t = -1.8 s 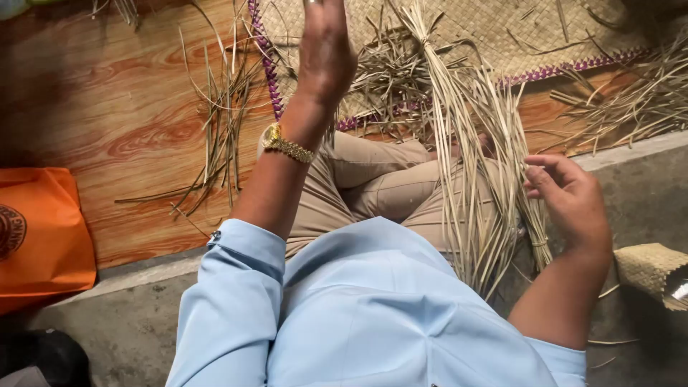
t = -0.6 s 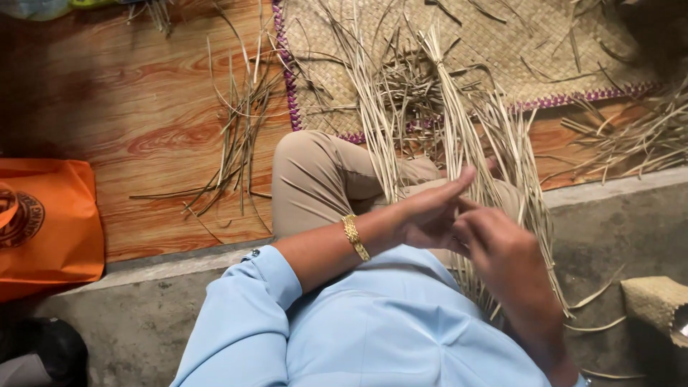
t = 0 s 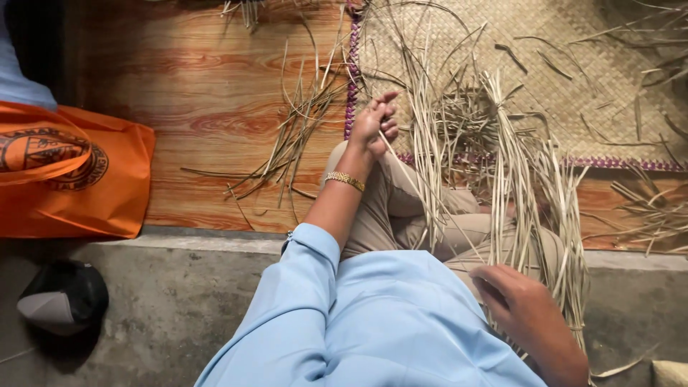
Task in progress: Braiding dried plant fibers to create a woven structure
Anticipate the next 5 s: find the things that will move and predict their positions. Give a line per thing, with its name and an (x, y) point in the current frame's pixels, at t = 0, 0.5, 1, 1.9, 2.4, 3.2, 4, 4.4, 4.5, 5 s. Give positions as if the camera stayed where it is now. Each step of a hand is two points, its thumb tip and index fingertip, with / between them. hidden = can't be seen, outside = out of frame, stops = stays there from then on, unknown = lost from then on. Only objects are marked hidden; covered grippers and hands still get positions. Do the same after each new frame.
long thin dried fiber strands: (414, 185) (401, 166) (398, 162) (445, 213) (433, 219) (369, 166) (349, 171) (377, 179) (376, 174) (400, 189)
left hand: (384, 102)/(395, 93) (346, 81)/(354, 68) (335, 77)/(339, 67) (442, 211)/(435, 217) (432, 196)/(444, 217) (312, 93)/(311, 89) (253, 54)/(230, 38) (427, 214)/(434, 216) (428, 216)/(430, 212) (444, 227)/(449, 219)
right hand: (477, 292)/(473, 278) (510, 292)/(507, 280) (529, 300)/(521, 290) (455, 224)/(459, 219) (435, 232)/(431, 228) (474, 280)/(475, 280) (481, 262)/(482, 254) (442, 223)/(443, 218) (443, 227)/(445, 221) (449, 232)/(449, 228)

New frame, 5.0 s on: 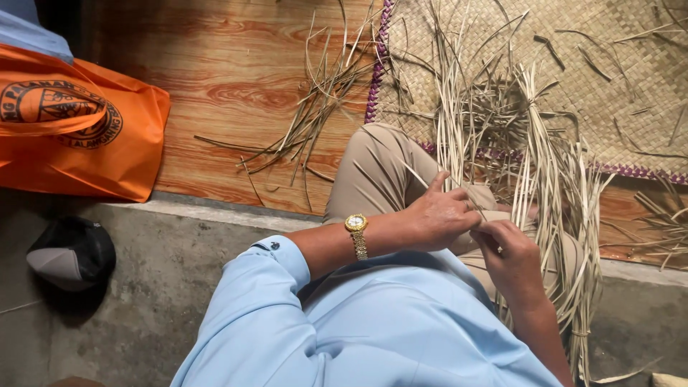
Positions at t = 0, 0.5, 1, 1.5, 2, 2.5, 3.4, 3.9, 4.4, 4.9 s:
long thin dried fiber strands: (425, 183) (423, 179) (477, 217) (473, 206) (494, 205) (451, 201) (474, 191) (474, 219) (393, 157) (399, 171)
left hand: (465, 227)/(473, 219) (371, 125)/(372, 128) (467, 205)/(471, 210) (445, 145)/(459, 141) (450, 178)/(449, 183) (278, 80)/(282, 80) (349, 135)/(359, 141) (470, 208)/(476, 205) (340, 79)/(353, 79) (311, 76)/(319, 71)
right hand: (472, 233)/(474, 229) (491, 247)/(495, 242) (481, 228)/(483, 229) (522, 220)/(522, 218) (567, 226)/(573, 232) outside (637, 258)/(639, 259) (492, 227)/(500, 220) (492, 273)/(487, 261) (523, 292)/(520, 286)

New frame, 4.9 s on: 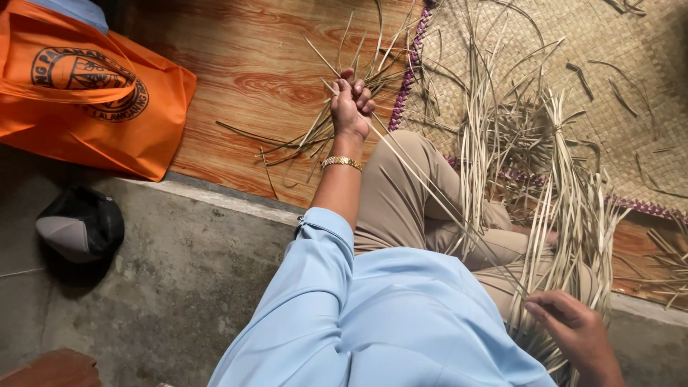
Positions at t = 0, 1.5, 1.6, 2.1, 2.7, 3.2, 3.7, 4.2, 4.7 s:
long thin dried fiber strands: (419, 177) (527, 173) (520, 174) (481, 217) (454, 187) (460, 181) (469, 205) (480, 213) (469, 224)
left hand: (342, 74)/(350, 70) (525, 87)/(525, 71) (515, 144)/(522, 128) (483, 219)/(483, 214) (452, 194)/(450, 197) (454, 190)/(457, 183) (468, 201)/(469, 197) (479, 218)/(480, 215) (479, 234)/(477, 234)
right hand: (530, 311)/(527, 304) (515, 249)/(523, 246) (512, 238)/(519, 236) (477, 228)/(483, 224) (557, 248)/(562, 243) (486, 244)/(486, 235) (472, 223)/(474, 212) (480, 219)/(499, 208) (469, 223)/(467, 226)

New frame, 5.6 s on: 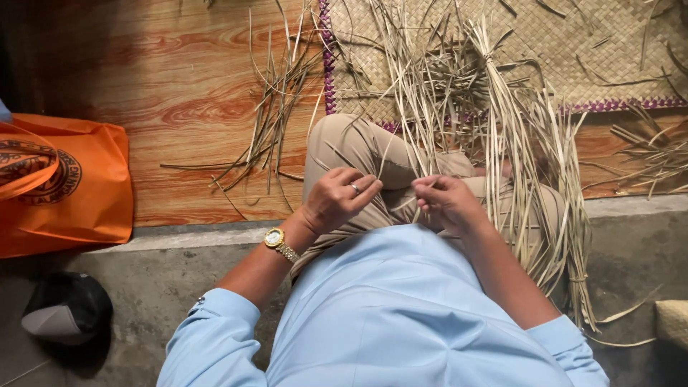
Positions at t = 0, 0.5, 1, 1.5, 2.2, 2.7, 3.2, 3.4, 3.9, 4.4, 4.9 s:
long thin dried fiber strands: (398, 183) (409, 185) (397, 181) (420, 183) (388, 187) (396, 192) (395, 191) (395, 194) (401, 188) (414, 157) (386, 154)
left hand: (377, 188)/(378, 185) (372, 197)/(374, 194) (385, 184)/(395, 173) (388, 211)/(387, 216) (382, 189)/(383, 189) (383, 210)/(384, 208) (371, 216)/(372, 215) (384, 206)/(385, 207) (383, 200)/(384, 201) (388, 171)/(390, 170) (277, 192)/(276, 193)
right hand: (418, 188)/(418, 183) (424, 170)/(428, 168) (405, 176)/(408, 167) (475, 135)/(476, 143) (399, 187)/(396, 184) (418, 164)/(418, 165) (427, 159)/(432, 159) (410, 178)/(417, 175) (426, 165)/(422, 160) (441, 141)/(443, 141) (490, 114)/(494, 118)

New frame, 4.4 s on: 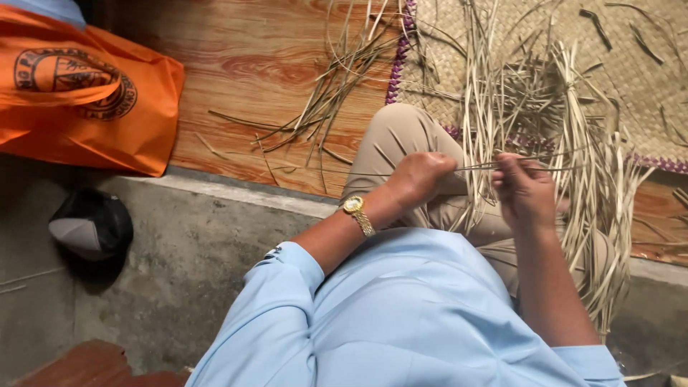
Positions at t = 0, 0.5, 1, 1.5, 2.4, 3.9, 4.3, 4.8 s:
long thin dried fiber strands: (471, 168) (444, 158) (433, 160) (436, 163) (489, 180) (525, 171) (517, 168) (497, 110)
left hand: (440, 175)/(443, 175) (322, 167)/(321, 168) (286, 169)/(287, 169) (273, 175)/(275, 173) (445, 164)/(454, 157) (409, 207)/(408, 210) (397, 199)/(392, 204) (520, 104)/(521, 103)
right hand: (505, 158)/(507, 159) (563, 145)/(566, 149) (565, 149)/(569, 155) (592, 153)/(591, 157) (525, 160)/(528, 160) (631, 136)/(636, 141) (667, 129)/(671, 126) (475, 155)/(476, 139)

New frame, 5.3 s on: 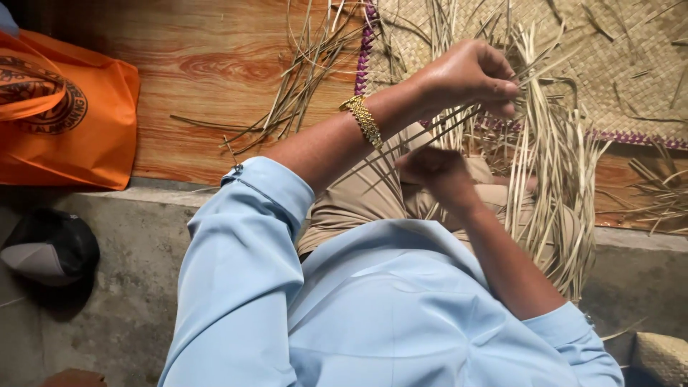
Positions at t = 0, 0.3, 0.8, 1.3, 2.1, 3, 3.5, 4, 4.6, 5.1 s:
long thin dried fiber strands: (457, 116) (442, 137) (452, 157) (477, 151) (453, 150) (459, 155) (448, 162) (433, 147) (410, 143) (418, 144)
left hand: (519, 94)/(516, 96) (483, 127)/(478, 129) (413, 177)/(415, 177) (385, 178)/(382, 180) (342, 163)/(343, 166) (456, 157)/(460, 149) (444, 170)/(448, 167) (421, 165)/(421, 161) (402, 159)/(402, 155) (411, 160)/(409, 154)
right hand: (399, 170)/(400, 165) (397, 192)/(397, 178) (497, 138)/(498, 144) (585, 125)/(587, 130) (536, 133)/(541, 135) (463, 154)/(466, 147) (454, 156)/(457, 149) (511, 110)/(519, 91) (454, 194)/(458, 189) (461, 201)/(468, 199)

